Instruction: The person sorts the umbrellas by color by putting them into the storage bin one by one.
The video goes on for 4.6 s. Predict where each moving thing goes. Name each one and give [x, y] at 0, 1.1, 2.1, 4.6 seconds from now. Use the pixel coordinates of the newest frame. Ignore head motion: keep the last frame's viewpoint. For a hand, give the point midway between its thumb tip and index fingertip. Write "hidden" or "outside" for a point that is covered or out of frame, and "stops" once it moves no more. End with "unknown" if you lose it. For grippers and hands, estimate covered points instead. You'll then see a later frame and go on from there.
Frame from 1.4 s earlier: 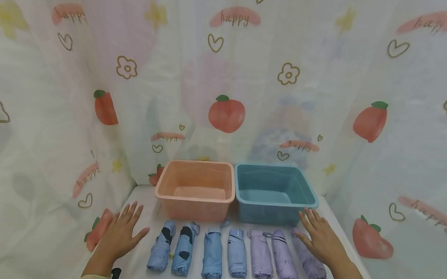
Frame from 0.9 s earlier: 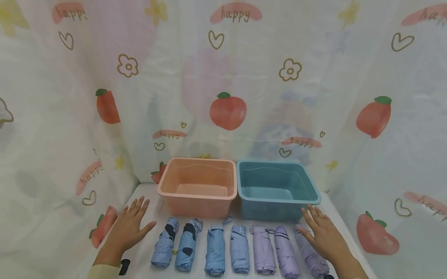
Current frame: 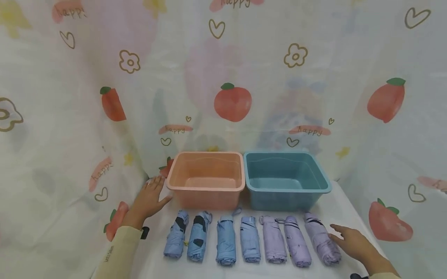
lilac folded umbrella with black stripes: [322, 240] [322, 240] [324, 240] [273, 183]
left hand: [176, 186] [187, 174] unknown
right hand: [333, 229] [321, 228] [325, 227] [278, 179]

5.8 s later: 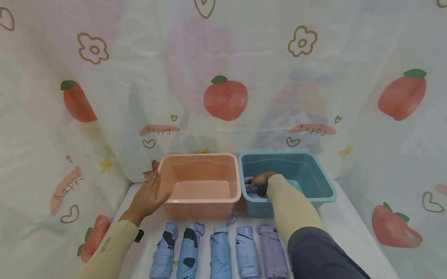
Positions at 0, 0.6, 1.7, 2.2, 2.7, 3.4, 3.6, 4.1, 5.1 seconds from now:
purple folded umbrella with thin black lines: [298, 254] [298, 254] [298, 254] [298, 254] [298, 255] [300, 253] [306, 250] [320, 217] [295, 175]
right hand: [254, 185] [269, 174] [316, 221] [305, 243] [298, 244] [298, 242] [303, 241] [318, 210] [296, 171]

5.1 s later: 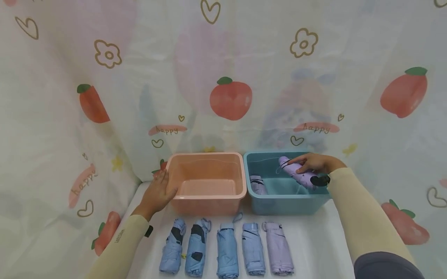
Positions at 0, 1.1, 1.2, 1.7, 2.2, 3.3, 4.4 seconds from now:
purple folded umbrella with thin black lines: [299, 173] [280, 189] [280, 189] [275, 188] [270, 186] stops
right hand: [299, 168] [290, 189] [290, 189] unknown

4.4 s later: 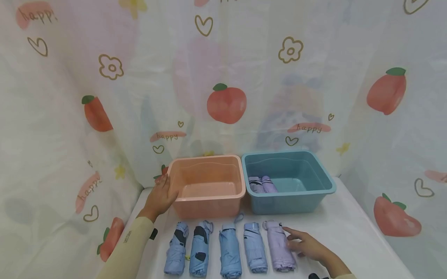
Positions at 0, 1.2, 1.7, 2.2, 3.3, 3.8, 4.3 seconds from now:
light pinkish-lilac folded umbrella: [280, 247] [282, 241] [300, 224] [310, 189] [297, 178] [288, 184] hidden
right hand: [291, 235] [285, 236] [302, 219] [314, 187] [302, 174] [298, 182] unknown

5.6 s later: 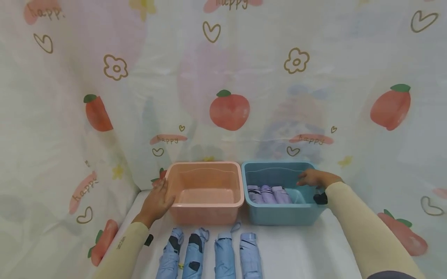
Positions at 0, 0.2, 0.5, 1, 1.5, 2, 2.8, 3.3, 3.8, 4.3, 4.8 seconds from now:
blue folded umbrella with black patches: [170, 255] [170, 255] [170, 255] [170, 255] [170, 255] [170, 255] [170, 255] [173, 255] [172, 256] [167, 239] [179, 207]
left hand: [180, 187] [179, 188] [179, 188] [179, 188] [180, 188] [173, 202] [176, 245] [183, 254] [183, 255] [178, 241] [190, 210]
right hand: [304, 182] [308, 178] [314, 179] [316, 185] stops

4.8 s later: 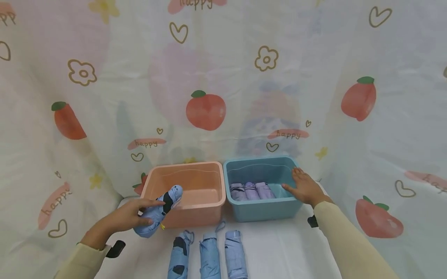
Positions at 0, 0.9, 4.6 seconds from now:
blue folded umbrella with black patches: [159, 211] [187, 191] [212, 196]
left hand: [169, 212] [197, 189] [218, 187]

